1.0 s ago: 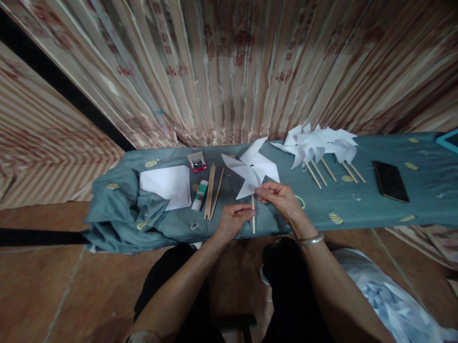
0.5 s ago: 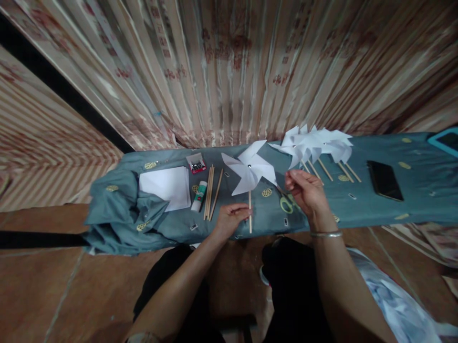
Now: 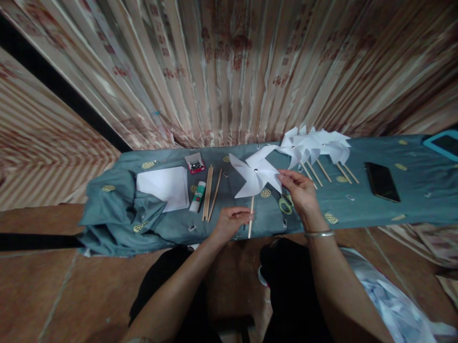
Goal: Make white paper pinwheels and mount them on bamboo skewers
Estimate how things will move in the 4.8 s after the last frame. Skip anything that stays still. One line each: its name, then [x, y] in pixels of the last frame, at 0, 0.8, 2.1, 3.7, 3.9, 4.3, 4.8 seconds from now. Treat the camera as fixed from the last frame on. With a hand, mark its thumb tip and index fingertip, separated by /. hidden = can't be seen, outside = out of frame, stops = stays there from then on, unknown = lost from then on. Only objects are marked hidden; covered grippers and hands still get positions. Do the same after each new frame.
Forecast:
white paper pinwheel on a skewer: [255, 172] [247, 167] [245, 161] [298, 148] [289, 148] stops
left hand: [258, 217]/[253, 213] [255, 212]/[250, 208] [254, 207]/[251, 203] [250, 207]/[253, 205] [251, 209]/[254, 206] [236, 208]/[240, 206] [181, 205]/[180, 196]
right hand: [277, 176]/[278, 173] [264, 183]/[265, 184] [247, 199]/[247, 198] [297, 165]/[301, 169] [296, 168]/[301, 169] [239, 191]/[236, 191] [230, 198]/[228, 192]

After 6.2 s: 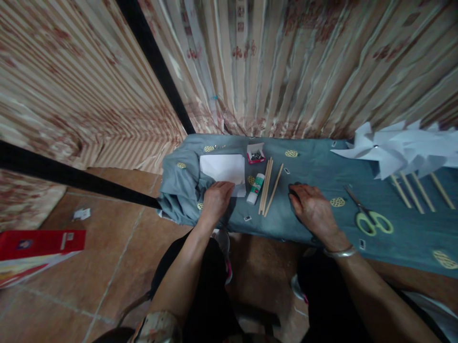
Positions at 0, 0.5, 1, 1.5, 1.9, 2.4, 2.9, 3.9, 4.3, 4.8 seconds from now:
square white paper sheet: [223, 172] [223, 172] [223, 171] [220, 160] [270, 158] [309, 197] [319, 200] [324, 199] [328, 204] [324, 204]
green-handled scissors: [367, 215] [367, 215] [367, 215] [367, 215] [367, 215] [367, 211] [394, 214] stops
left hand: [232, 188]/[236, 186] [229, 185]/[231, 185] [229, 183]/[230, 185] [222, 176]/[222, 173] [272, 183]/[275, 180] [321, 228]/[325, 229] [339, 229]/[342, 230] [309, 215]/[311, 214] [320, 220]/[319, 209] [298, 207]/[302, 195]
right hand: [291, 195]/[288, 188] [291, 195]/[288, 188] [291, 195]/[289, 187] [292, 201]/[289, 192] [328, 201]/[328, 189] [364, 203]/[364, 192] [351, 225]/[342, 202] [348, 220]/[344, 206] [337, 217]/[329, 210] [339, 208]/[339, 197]

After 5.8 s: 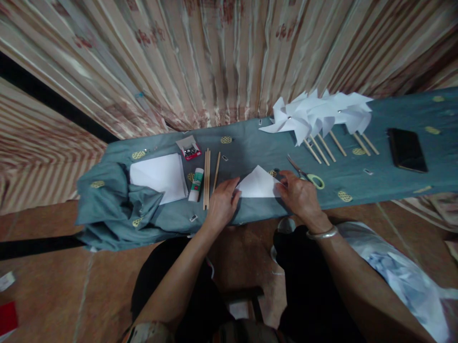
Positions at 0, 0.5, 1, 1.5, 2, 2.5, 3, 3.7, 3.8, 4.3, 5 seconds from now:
square white paper sheet: [258, 184] [257, 183] [257, 183] [257, 182] [258, 182] [261, 185] [261, 185] [275, 171] [273, 173] [250, 179] [261, 192]
left hand: [239, 192]/[240, 180] [262, 216]/[264, 196] [263, 222]/[263, 199] [262, 221]/[262, 199] [257, 218]/[258, 198] [241, 217]/[239, 200] [238, 216]/[237, 200] [251, 202]/[256, 179] [256, 202]/[267, 181] [250, 200]/[253, 200] [246, 212]/[249, 209]
right hand: [279, 184]/[279, 174] [279, 184]/[278, 175] [278, 185]/[278, 176] [265, 190]/[263, 193] [269, 194]/[265, 195] [292, 196]/[289, 198] [295, 188]/[294, 182] [291, 186]/[286, 181] [278, 197]/[273, 194] [272, 205]/[258, 193] [284, 208]/[278, 206]

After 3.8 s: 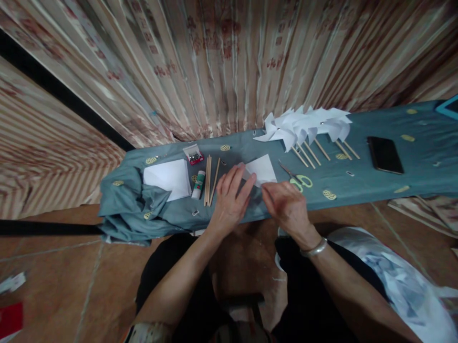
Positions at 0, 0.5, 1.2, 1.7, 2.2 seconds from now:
square white paper sheet: [260, 171] [244, 179] [254, 191] [258, 190] [253, 188]
left hand: [247, 195]/[254, 177] [244, 197]/[247, 198] [241, 207]/[244, 205] [241, 200]/[243, 188] [254, 216]/[261, 200]
right hand: [265, 191]/[262, 190] [263, 200]/[251, 191] [274, 203]/[269, 203] [272, 194]/[270, 189] [268, 191]/[268, 184]

